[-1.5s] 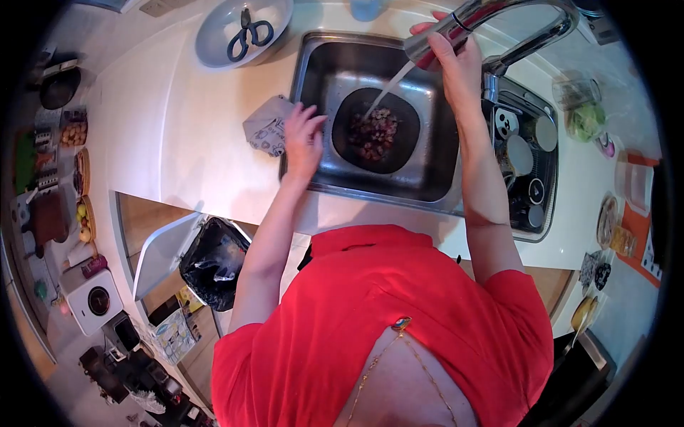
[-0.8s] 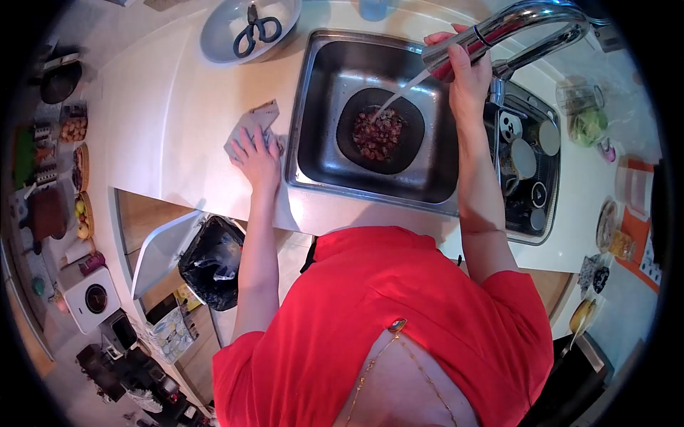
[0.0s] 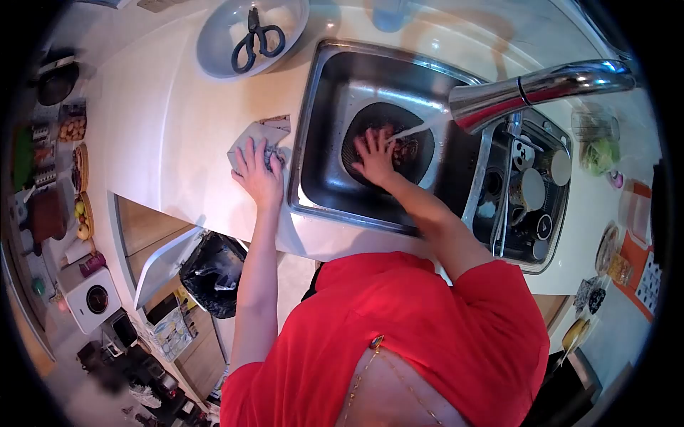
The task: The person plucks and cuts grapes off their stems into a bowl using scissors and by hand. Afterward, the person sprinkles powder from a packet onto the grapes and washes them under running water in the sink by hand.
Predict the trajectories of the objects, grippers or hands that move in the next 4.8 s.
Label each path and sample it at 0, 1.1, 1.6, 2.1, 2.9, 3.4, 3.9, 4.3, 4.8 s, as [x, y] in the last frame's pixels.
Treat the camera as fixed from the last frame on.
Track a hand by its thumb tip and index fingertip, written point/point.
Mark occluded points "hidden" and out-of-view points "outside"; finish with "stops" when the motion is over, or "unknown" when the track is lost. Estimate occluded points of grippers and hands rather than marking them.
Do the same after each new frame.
dark ribbed plastic bowl: [387, 146] [387, 140] [393, 141] [408, 151] [383, 156] [382, 153] [377, 148] stops
pile of red grapes: [393, 148] [384, 134] [395, 137] [412, 153] [369, 151] [364, 162] [359, 155] [356, 154] [357, 160]
left hand: [272, 156]/[263, 141] [354, 154]/[342, 142] [360, 166]/[361, 147] [368, 183]/[369, 152] [353, 195]/[347, 154] stops
right hand: [363, 158]/[365, 137] [394, 153]/[388, 136] [408, 156]/[407, 146] [535, 132]/[524, 137] [378, 189]/[367, 163] [386, 194]/[366, 169] [391, 183]/[368, 158] [386, 179]/[366, 158] [382, 175]/[362, 158]

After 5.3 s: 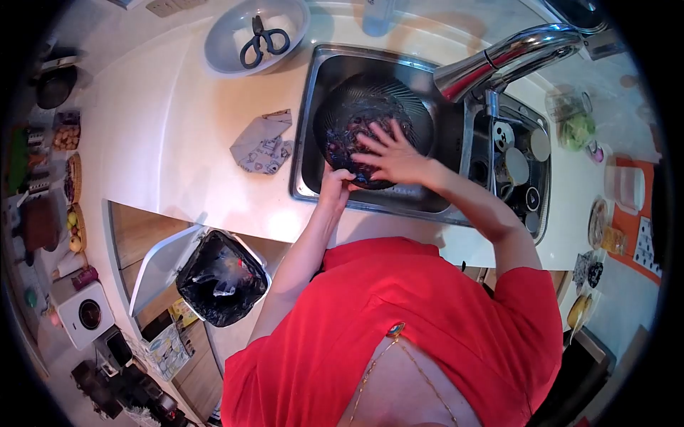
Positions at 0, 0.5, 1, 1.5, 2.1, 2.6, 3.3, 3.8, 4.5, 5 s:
dark ribbed plastic bowl: [374, 130] [367, 129] [370, 126] [354, 122] [355, 106] [381, 100] [368, 123] stops
pile of red grapes: [356, 141] [353, 132] [359, 118] [357, 133] [352, 118] [364, 126] [378, 136] [377, 128] stops
white bottle with blue cap: [377, 14] [377, 14] [377, 14] [377, 14] [377, 14] [377, 14] [377, 14] outside [427, 182] [422, 187]
left hand: [350, 176]/[342, 144] [348, 175]/[340, 145] [350, 176]/[341, 143] [345, 175]/[326, 142] [349, 167]/[317, 114] [365, 154]/[349, 104] [351, 161]/[338, 135] [349, 160]/[332, 137] [351, 149]/[335, 142] [362, 160]/[351, 161]
right hand: [373, 177]/[355, 155] [378, 174]/[358, 155] [356, 155]/[341, 124] [364, 130]/[382, 102] [357, 111]/[381, 90] [359, 111]/[358, 96] [375, 112]/[373, 105] [357, 6]/outside [418, 164]/[415, 177] [411, 167]/[408, 180]

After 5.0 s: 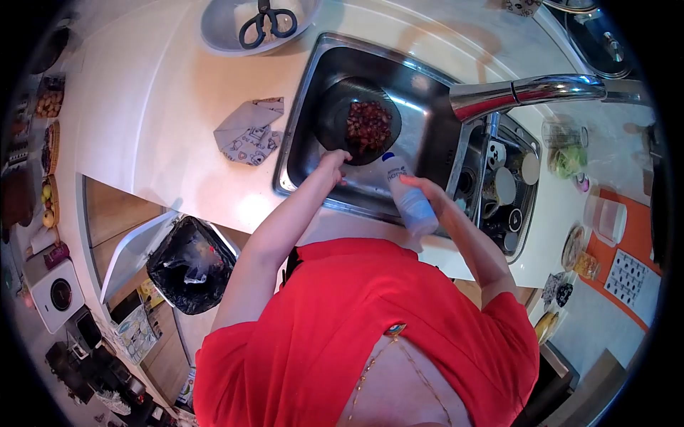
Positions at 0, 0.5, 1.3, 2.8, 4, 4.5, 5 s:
gray patterned cloth: [248, 131] [249, 126] [249, 134] [249, 142] [459, 280] [454, 314] hidden
white bottle with blue cap: [409, 195] [441, 122] [423, 62] [447, 18] [447, 18] hidden hidden
left hand: [350, 158]/[337, 157] [264, 134]/[256, 116] [274, 148]/[272, 133] [271, 152]/[250, 128] [439, 273]/[453, 255] [417, 324]/[433, 323] [407, 386]/[409, 387]
right hand: [402, 175]/[397, 186] [445, 109]/[451, 99] [414, 65]/[435, 50] [397, 98]/[402, 91] [432, 268]/[450, 257] [421, 371]/[422, 366] [410, 395]/[411, 392]

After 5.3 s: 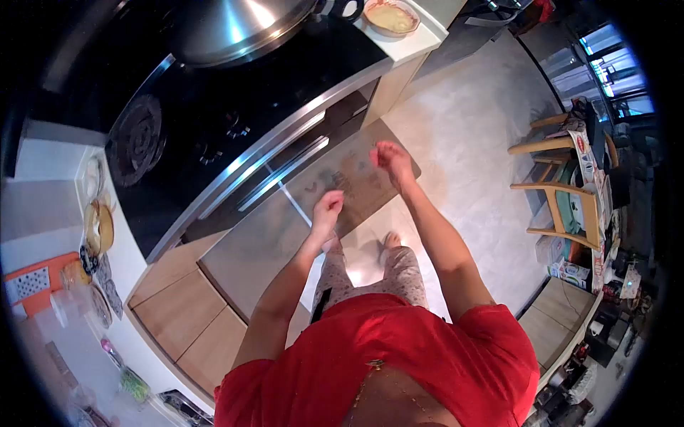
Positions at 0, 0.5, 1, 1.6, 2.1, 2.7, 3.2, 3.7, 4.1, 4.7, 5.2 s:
blue and white powder packet: hidden hidden hidden hidden [388, 137] [384, 143] [378, 164] [394, 202] [344, 378] outside outside
narrow pull-out rack drawer: [393, 88] [393, 78] [397, 76] [451, 145] [485, 167] [478, 170] [448, 125] [400, 91] [435, 263] hidden hidden
left hand: [340, 200]/[341, 192] [412, 65]/[403, 68] [418, 72]/[406, 72] [409, 159]/[407, 155] [392, 147]/[379, 139] [380, 146]/[388, 146] [371, 175]/[373, 170] [385, 230]/[385, 215] [347, 398]/[345, 379] outside outside
right hand: [382, 147]/[377, 146] [416, 58]/[414, 55] [418, 61]/[419, 62] [476, 125]/[477, 126] [508, 153]/[497, 148] [498, 154]/[490, 147] [469, 110]/[471, 116] [416, 62]/[411, 64] [331, 347]/[312, 339] outside outside

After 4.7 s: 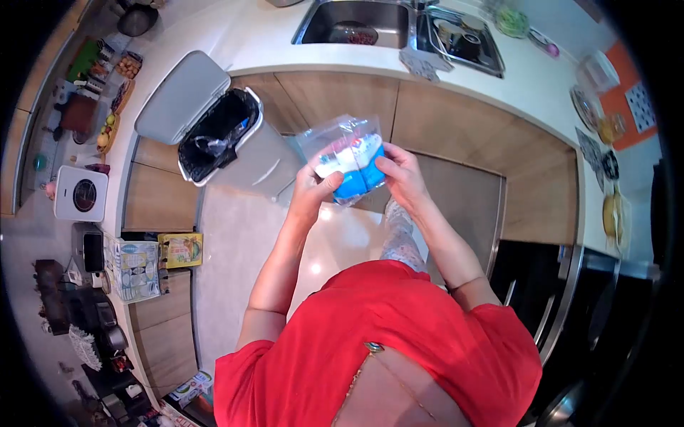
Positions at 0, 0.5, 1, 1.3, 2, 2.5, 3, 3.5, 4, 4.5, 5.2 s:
gray patterned cloth: [423, 64] [423, 64] [423, 64] [423, 64] [423, 64] [423, 64] [423, 64] [423, 64] [423, 64] [423, 64] [407, 90]
blue and white powder packet: [347, 160] [327, 16] [327, 7] [326, 3] outside outside [271, 5] outside outside [357, 25] [404, 61]
left hand: [342, 176]/[344, 148] [329, 10]/[329, 15] [327, 4]/[326, 11] outside/[326, 4] outside outside [255, 2]/[260, 3] outside outside [344, 15]/[352, 18] [399, 32]/[404, 38]
right hand: [377, 159]/[368, 143] [342, 20]/[335, 26] [334, 9]/[327, 13] [334, 6]/[327, 10] outside outside [364, 13]/[364, 13] outside outside [373, 17]/[377, 12] [421, 59]/[414, 60]

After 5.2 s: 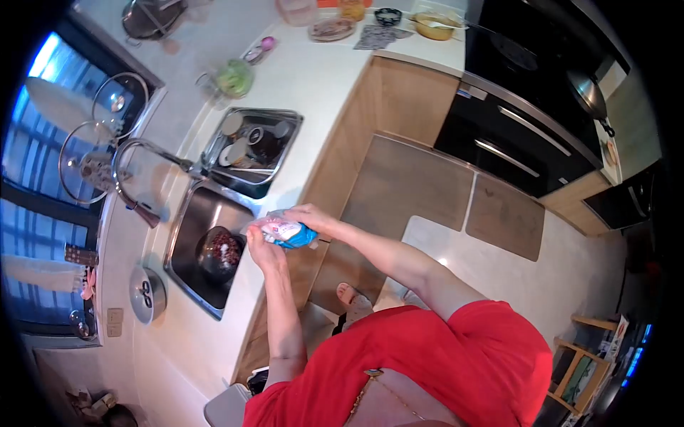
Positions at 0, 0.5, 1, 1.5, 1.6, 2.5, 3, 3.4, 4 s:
gray patterned cloth: [316, 237] [415, 205] [532, 189] [595, 203] [598, 197] [597, 192] [602, 243] [603, 250] [604, 235]
blue and white powder packet: [285, 231] [397, 198] [543, 199] [602, 197] [602, 191] [582, 189] [557, 208] [553, 216] hidden
narrow pull-out rack drawer: [575, 197] [575, 197] [575, 197] [575, 197] [575, 197] [582, 193] [585, 248] [589, 260] [590, 237]
left hand: [252, 225]/[259, 221] [362, 187]/[366, 183] [549, 191]/[550, 182] [601, 185]/[599, 190] [600, 180]/[599, 185] [580, 185]/[577, 185] [555, 206]/[554, 206] [553, 218]/[550, 215] [552, 224]/[546, 218]
right hand: [289, 213]/[284, 218] [425, 187]/[412, 186] [545, 193]/[539, 190] [607, 201]/[603, 196] [609, 194]/[605, 190] [606, 185]/[605, 183] [608, 233]/[605, 232] [608, 242]/[603, 245] [609, 224]/[605, 225]

